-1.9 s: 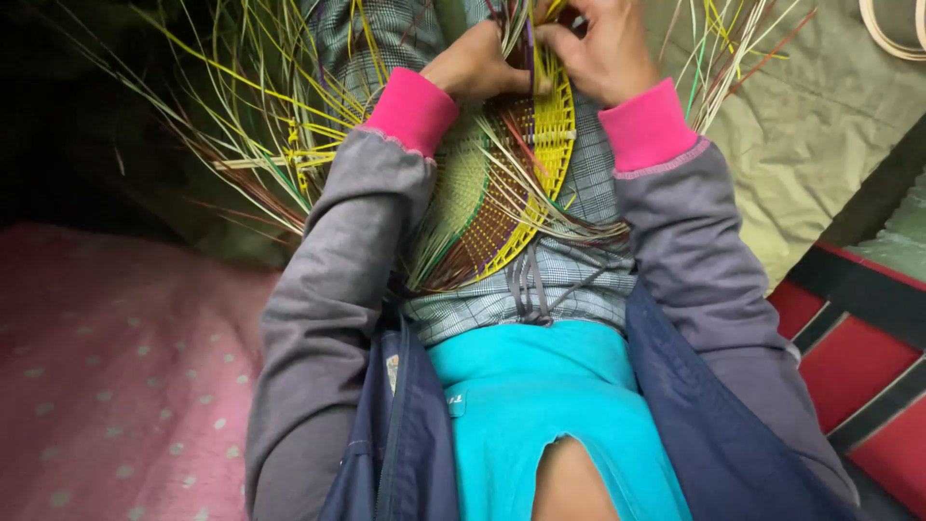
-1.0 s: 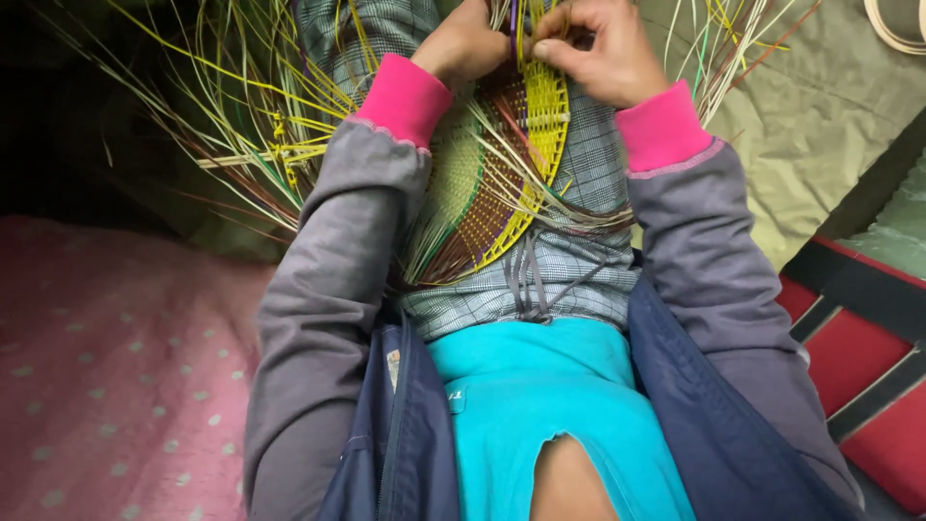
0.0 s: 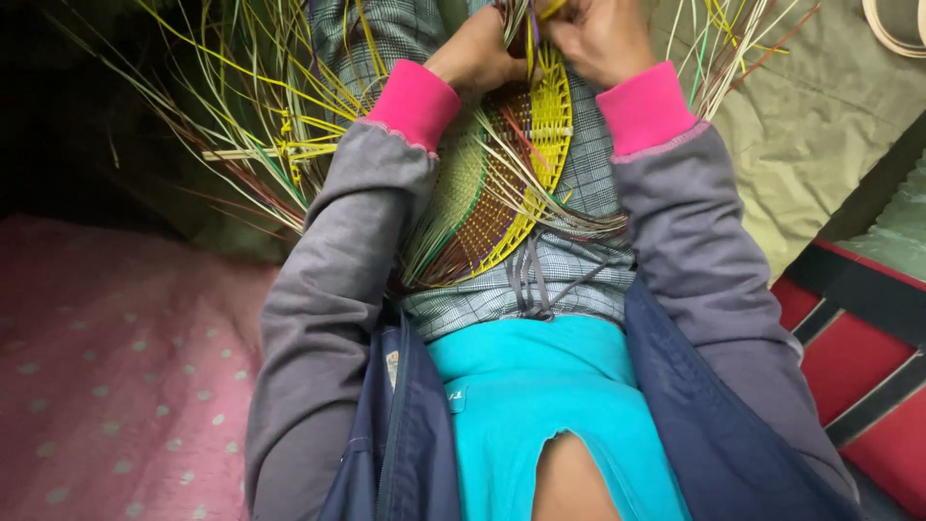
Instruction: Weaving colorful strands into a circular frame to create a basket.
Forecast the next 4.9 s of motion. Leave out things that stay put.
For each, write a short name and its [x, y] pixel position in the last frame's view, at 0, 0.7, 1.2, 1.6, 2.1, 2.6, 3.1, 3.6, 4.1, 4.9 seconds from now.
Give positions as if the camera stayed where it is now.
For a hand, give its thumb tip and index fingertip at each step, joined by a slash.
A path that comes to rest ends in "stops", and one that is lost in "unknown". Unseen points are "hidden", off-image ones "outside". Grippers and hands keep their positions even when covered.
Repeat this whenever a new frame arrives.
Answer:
partly woven multicolored basket with loose strands: [486, 156] [486, 157] [489, 160] [488, 164] [482, 161] [467, 158] [471, 156] [474, 163] [493, 148] [492, 163]
left hand: [533, 76]/[526, 51] [537, 68]/[535, 40] [536, 84]/[537, 60] [536, 92]/[532, 68] [532, 76]/[524, 47] [519, 74]/[501, 64] [527, 75]/[513, 65] [528, 84]/[517, 70] [555, 14]/[559, 7] outside
right hand: [548, 31]/[537, 16] [557, 69]/[555, 55] [558, 89]/[551, 77] [562, 45]/[561, 38] [554, 57]/[553, 48] [565, 65]/[562, 50] [566, 73]/[558, 66] [567, 67]/[560, 55] [515, 128]/[592, 18] [554, 119]/[553, 107]

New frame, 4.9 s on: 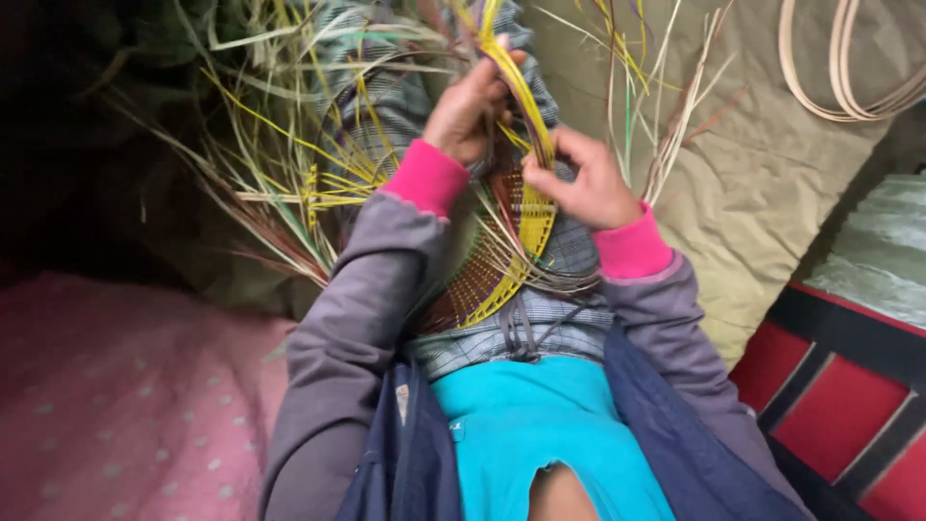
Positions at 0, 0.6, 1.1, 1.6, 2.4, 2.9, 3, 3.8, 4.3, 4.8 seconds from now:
partly woven multicolored basket with loose strands: [480, 214] [479, 199] [487, 184] [479, 189] [480, 188] [484, 187] [485, 184] [475, 191] [471, 188] [473, 180]
right hand: [532, 176]/[531, 166] [658, 150]/[642, 166] [827, 244]/[804, 194] [595, 249]/[601, 224] [545, 119]/[537, 101] [522, 145]/[519, 111] [525, 136]/[522, 107] [528, 141]/[517, 108] [561, 122]/[550, 103] [548, 115]/[536, 97]

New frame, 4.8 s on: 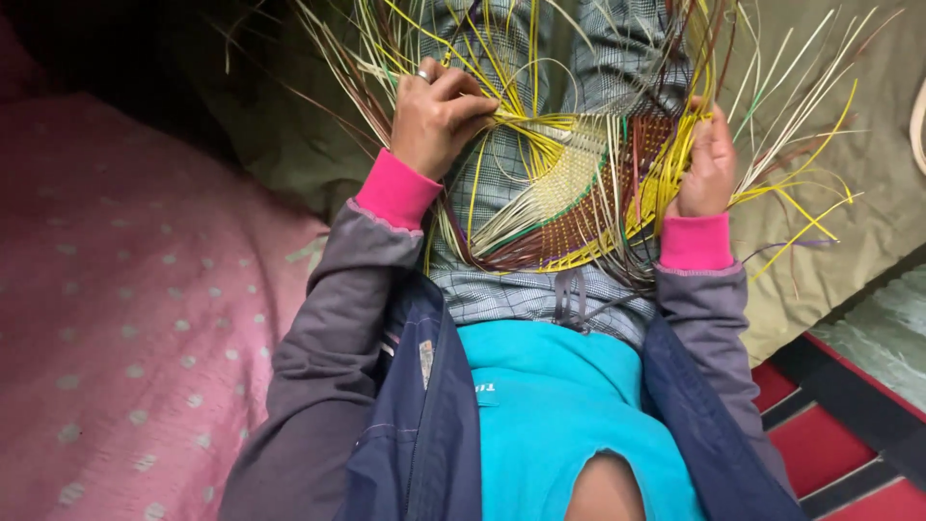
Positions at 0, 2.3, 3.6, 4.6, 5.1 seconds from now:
left hand: [491, 121]/[493, 106] [553, 117]/[551, 121] [656, 131]/[714, 100] [656, 129]/[696, 95] [653, 125]/[690, 87]

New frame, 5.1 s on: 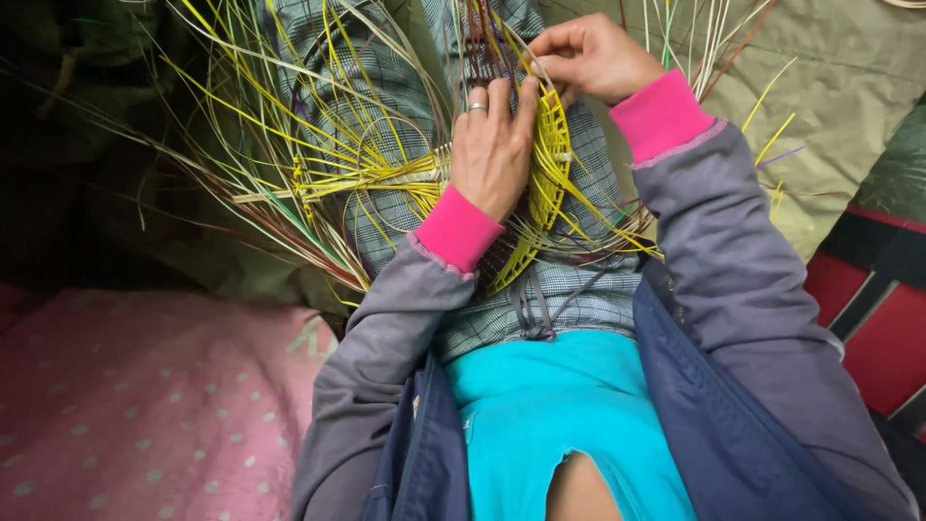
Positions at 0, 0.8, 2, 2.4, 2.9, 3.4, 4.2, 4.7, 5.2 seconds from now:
partly woven multicolored basket with loose strands: [489, 179] [484, 171] [480, 169] [481, 167] stops
left hand: [520, 118]/[525, 73] [519, 144]/[548, 110] [545, 161]/[562, 123] [543, 160]/[560, 124] [549, 165]/[567, 128] [579, 143]/[546, 112] stops
right hand: [539, 69]/[527, 66] outside [566, 49]/[570, 75] [560, 71]/[557, 61] [577, 55]/[582, 33] [597, 40]/[600, 3] [586, 7]/[584, 1] [602, 32]/[604, 53] [592, 66]/[585, 56]

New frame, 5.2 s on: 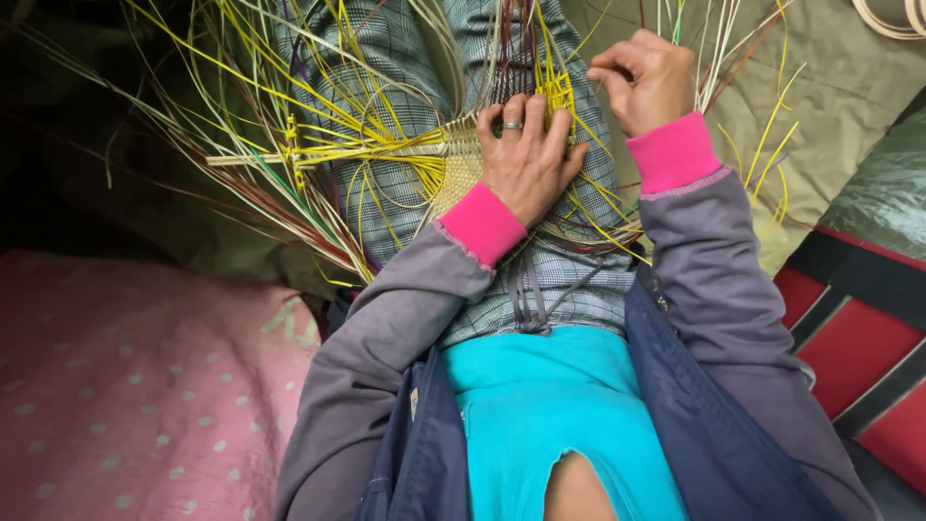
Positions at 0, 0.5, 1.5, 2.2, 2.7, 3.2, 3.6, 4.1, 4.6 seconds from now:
partly woven multicolored basket with loose strands: [486, 152] [490, 152] [491, 165] [503, 169] [498, 170] [491, 166] [491, 169] [502, 166] [499, 167]
left hand: [583, 142]/[560, 116] [585, 145]/[563, 117] [574, 183]/[575, 175] [584, 158]/[594, 135] [588, 114]/[603, 82] [540, 80]/[555, 115] [531, 100]/[539, 91] [550, 95]/[546, 71] [549, 102]/[543, 96]
right hand: [605, 71]/[601, 59] [576, 45]/[577, 48] [572, 83]/[581, 65] [648, 87]/[662, 74] [635, 96]/[653, 78] [580, 82]/[570, 70] [569, 99]/[567, 90] [579, 89]/[580, 71] [587, 93]/[581, 66]

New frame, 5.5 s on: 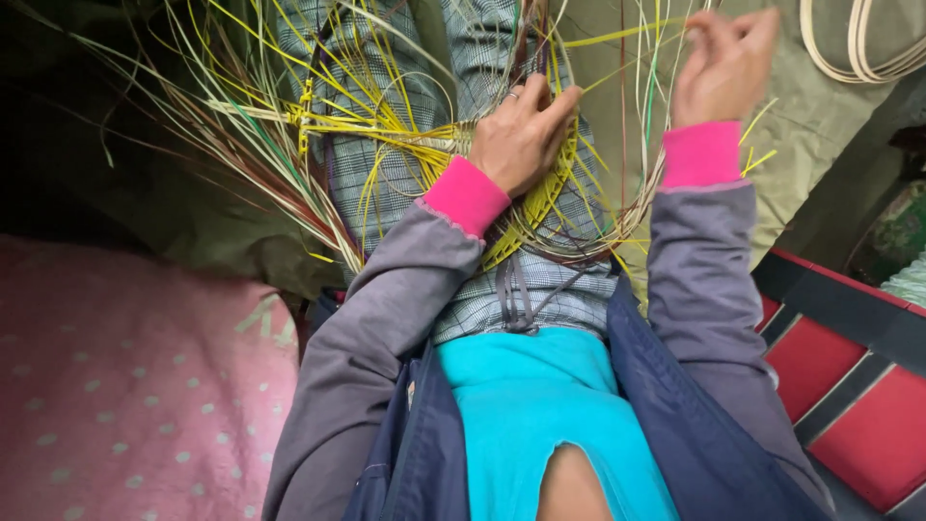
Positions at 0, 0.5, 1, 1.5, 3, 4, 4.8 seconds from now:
left hand: [567, 112]/[569, 91] [568, 90]/[574, 69] [578, 94]/[583, 84] [555, 86]/[555, 81] [567, 91]/[568, 85] [544, 72]/[542, 60] [547, 83]/[546, 70]
right hand: [702, 42]/[689, 29] [778, 14]/outside [683, 82]/[679, 66] [608, 89]/[599, 92] outside [575, 81]/[573, 89] [576, 76]/[580, 68]

